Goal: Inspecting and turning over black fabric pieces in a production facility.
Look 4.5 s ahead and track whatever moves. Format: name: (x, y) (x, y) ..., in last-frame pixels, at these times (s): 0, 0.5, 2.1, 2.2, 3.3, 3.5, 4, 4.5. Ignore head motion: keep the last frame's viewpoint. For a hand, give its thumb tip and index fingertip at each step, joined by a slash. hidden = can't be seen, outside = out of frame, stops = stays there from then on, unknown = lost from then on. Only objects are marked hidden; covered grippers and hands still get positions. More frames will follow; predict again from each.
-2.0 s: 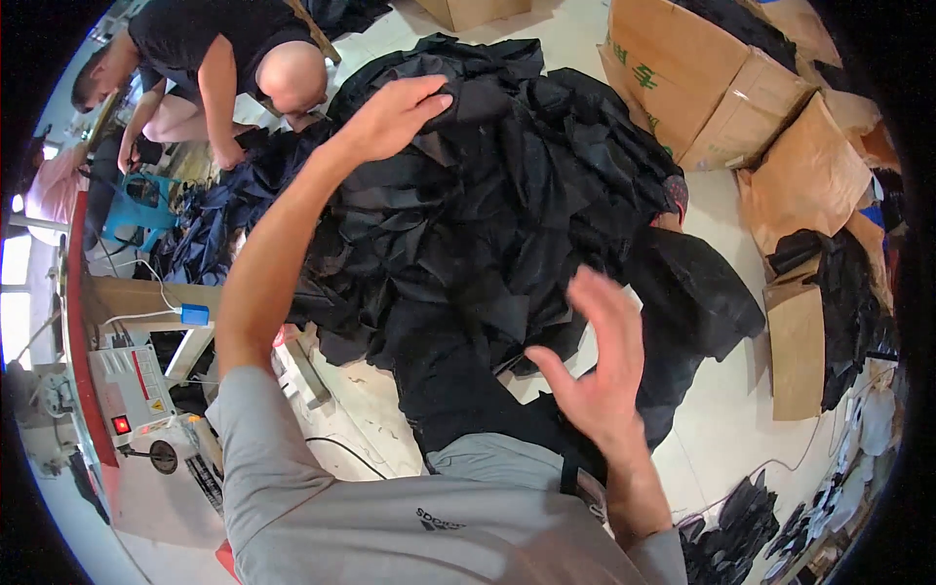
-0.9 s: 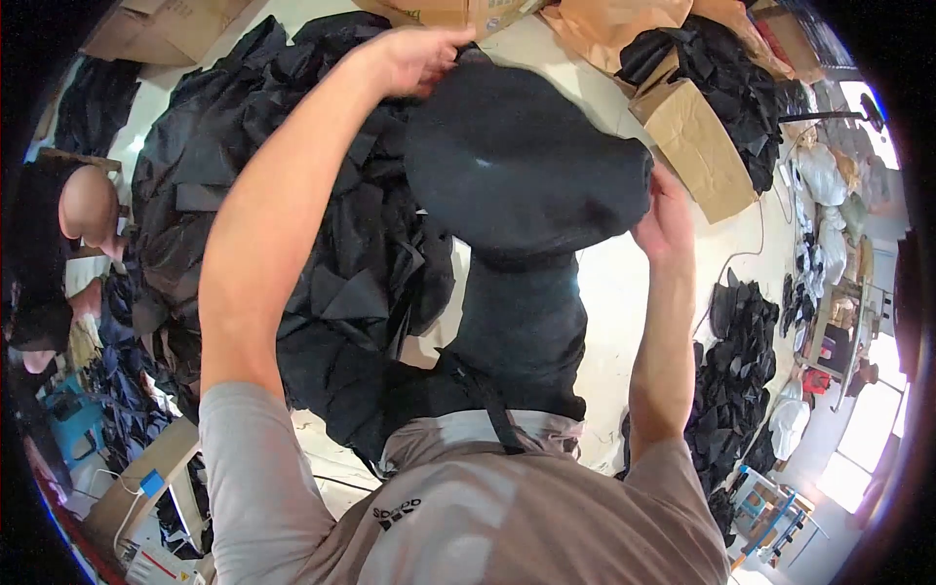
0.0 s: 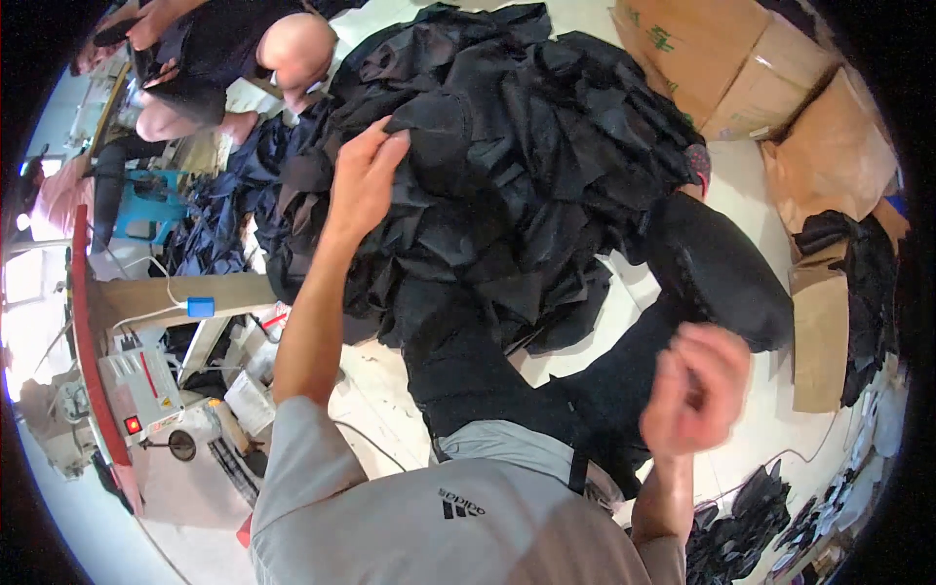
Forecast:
black fabric piece: (436, 143) (575, 449) (729, 287) (729, 287) (729, 287) hidden hidden hidden
black fabric piece: hidden hidden (504, 165) (504, 198) (610, 226) (708, 219) (721, 298) (745, 307)
left hand: (403, 144)/(408, 131) (535, 409)/(559, 383) (482, 176)/(485, 161) (483, 195)/(483, 173) (434, 166)/(506, 148) (494, 97)/(604, 89) (650, 225)/(668, 236) (568, 143)/(560, 130)
right hand: (683, 357)/(697, 346) (624, 448)/(623, 407) (563, 337)/(574, 307) (541, 317)/(555, 279) (762, 276)/(737, 212) (846, 341)/(849, 301) (809, 336)/(803, 312) (785, 356)/(778, 342)

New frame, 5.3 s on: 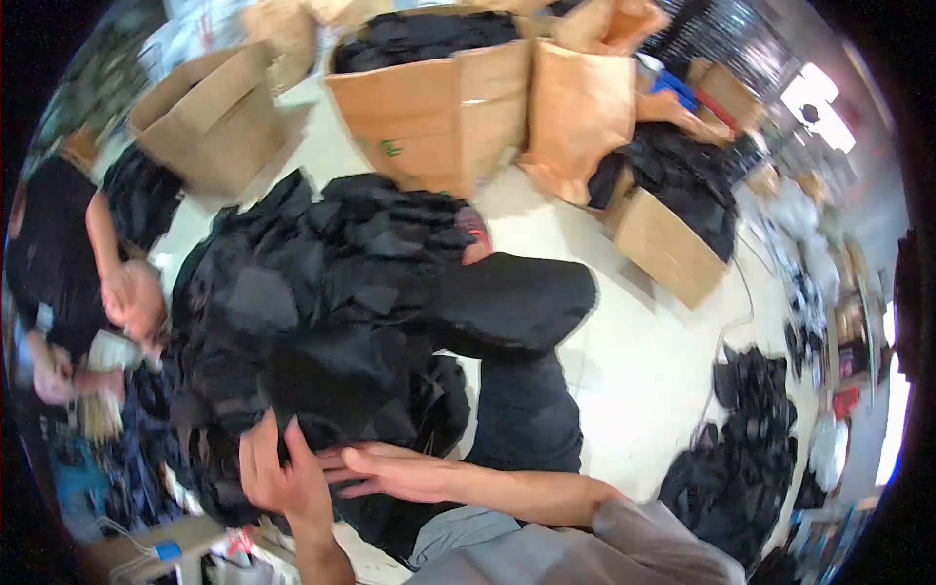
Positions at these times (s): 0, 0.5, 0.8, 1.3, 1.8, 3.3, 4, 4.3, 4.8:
black fabric piece: (333, 386) (368, 455) (369, 432) (446, 356) (495, 292) (516, 291) stops
black fabric piece: hidden hidden hidden hidden hidden (225, 374) (301, 502) (363, 509) (392, 489)
left hand: (282, 423)/(269, 412) (396, 496)/(379, 509) (307, 448)/(348, 409) (307, 382)/(322, 359) (417, 294)/(425, 275) (236, 366)/(226, 370) (295, 485)/(295, 480) (353, 487)/(354, 496) (383, 496)/(368, 463)
right hand: (342, 453)/(317, 452) (394, 428)/(382, 429) (397, 455)/(381, 420) (606, 269)/(554, 246) (626, 278)/(608, 261) (450, 456)/(442, 454) (361, 478)/(367, 401) (394, 520)/(371, 478) (411, 468)/(407, 466)

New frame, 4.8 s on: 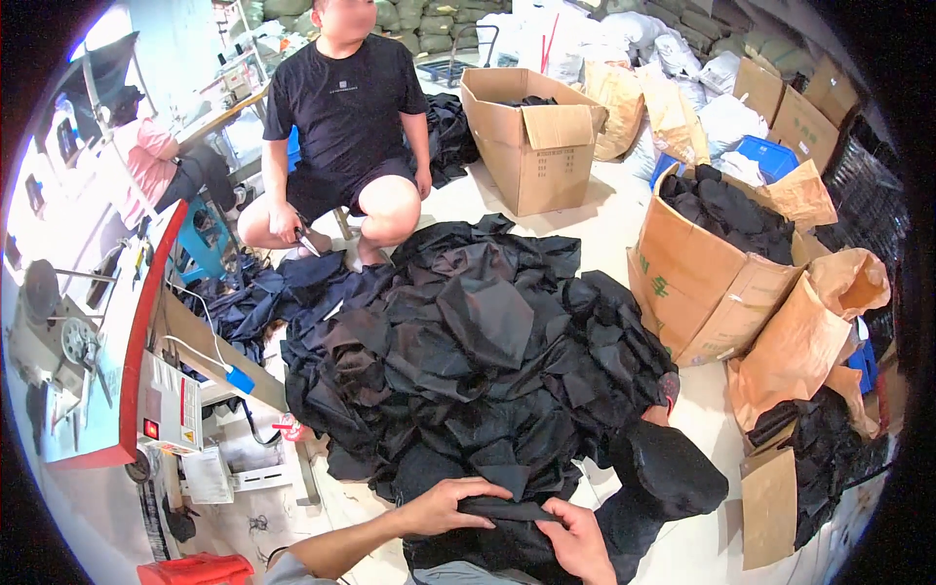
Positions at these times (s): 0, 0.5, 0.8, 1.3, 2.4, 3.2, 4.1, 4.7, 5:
black fabric piece: (505, 524) (500, 546) (505, 530) (505, 522) (591, 406) (584, 417) (582, 418) (691, 443) (683, 466)
left hand: (488, 522)/(503, 494) (525, 514)/(494, 515) (521, 502)/(503, 482) (542, 476)/(524, 473) (485, 395)/(526, 394) (460, 422)/(500, 416) (461, 418)/(500, 416) (647, 414)/(658, 417) (643, 414)/(641, 423)
right hand: (537, 521)/(536, 518) (532, 562)/(519, 517) (509, 540)/(509, 523) (510, 532)/(509, 519) (680, 423)/(656, 390) (672, 435)/(645, 414) (675, 430)/(649, 410) (762, 485)/(752, 472) (747, 492)/(737, 486)

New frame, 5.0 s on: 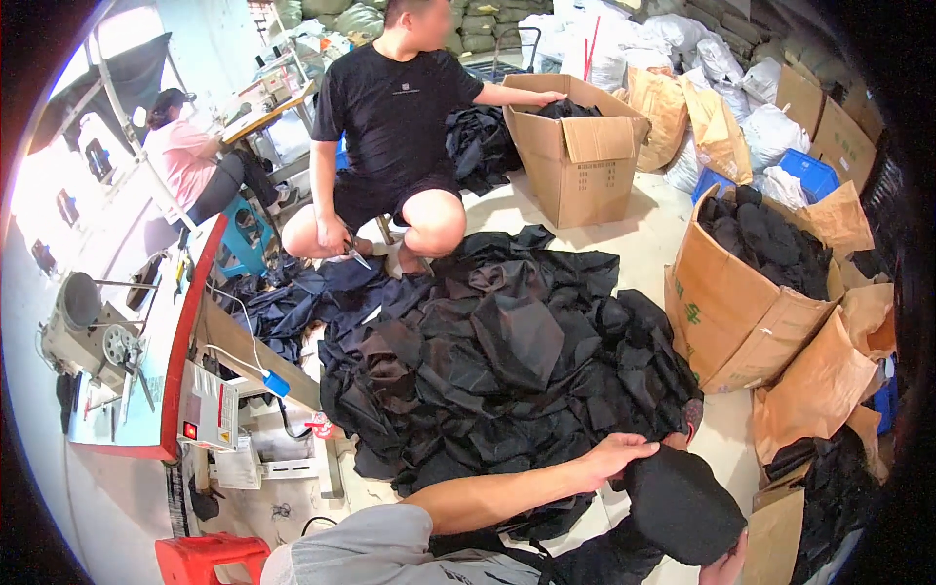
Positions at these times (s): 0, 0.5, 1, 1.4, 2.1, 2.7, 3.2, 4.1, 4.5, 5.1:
black fabric piece: (683, 506) (683, 496) (682, 484) stops
black fabric piece: hidden hidden hidden (454, 395) (491, 489) (516, 470) (539, 469) (559, 469) (590, 497) (606, 486)
left hand: (655, 449)/(652, 457) (647, 447)/(649, 452) (502, 350)/(484, 323) (444, 381)/(433, 377) (499, 438)/(481, 443) (489, 436)/(503, 454) (502, 465)/(526, 490) (507, 432)/(515, 431) (560, 473)/(571, 445) (570, 468)/(573, 461)
right hand: (746, 534)/(739, 526) (729, 526)/(726, 515) (741, 534)/(739, 528) (758, 514)/(765, 510) (497, 518)/(498, 511) (506, 513)/(504, 504) (569, 478)/(572, 467) (625, 469)/(613, 459) (550, 514)/(573, 498) (619, 524)/(646, 518)

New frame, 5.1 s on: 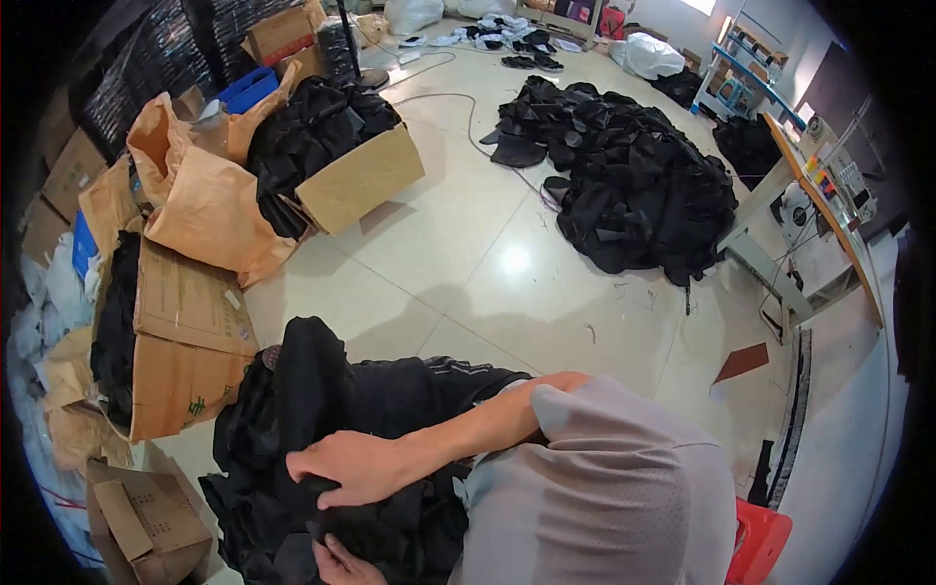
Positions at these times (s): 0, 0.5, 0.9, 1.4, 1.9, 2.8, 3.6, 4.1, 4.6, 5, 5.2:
black fabric piece: (319, 512) (309, 538) (329, 539) (348, 566) outside outside (258, 480) (295, 413) stops
left hand: (334, 535)/(332, 526) (303, 551)/(281, 564) (339, 571)/(351, 535) (345, 569)/(355, 564) (323, 584)/(314, 579) outside (257, 479)/(259, 463) (273, 430)/(287, 434) (296, 532)/(291, 541) outside outside
right hand: (328, 505)/(309, 482) (320, 523)/(307, 510) (356, 531)/(350, 527) (359, 543)/(348, 543) (389, 557)/(404, 558) (291, 452)/(300, 475) (280, 310)/(271, 323) (321, 300)/(315, 284) (340, 268)/(340, 271) (284, 330)/(283, 322) (332, 520)/(311, 518)

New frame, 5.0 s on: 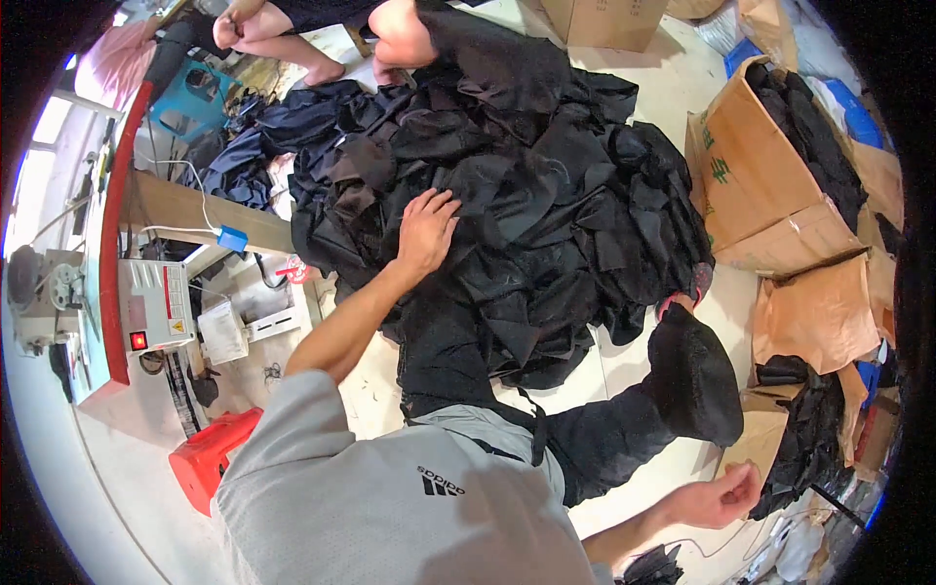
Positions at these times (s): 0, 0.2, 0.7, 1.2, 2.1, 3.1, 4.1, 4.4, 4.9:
black fabric piece: (475, 212) (507, 263) (545, 340) (557, 315) (600, 313) (622, 340) (694, 362) (699, 374) (693, 381)
left hand: (453, 219)/(456, 200) (471, 246)/(492, 219) (494, 376)/(531, 364) (482, 333)/(539, 321) (464, 238)/(509, 247) (518, 300)/(546, 312) (684, 307)/(677, 311) (662, 292)/(653, 294) (466, 196)/(468, 184)
right hand: (746, 467)/(750, 467) (605, 369)/(625, 350) (570, 361)/(541, 334) (621, 333)/(592, 307) (722, 372)/(689, 328) (702, 404)/(705, 347) (744, 418)/(747, 407) (726, 415)/(724, 401) (738, 471)/(739, 472)

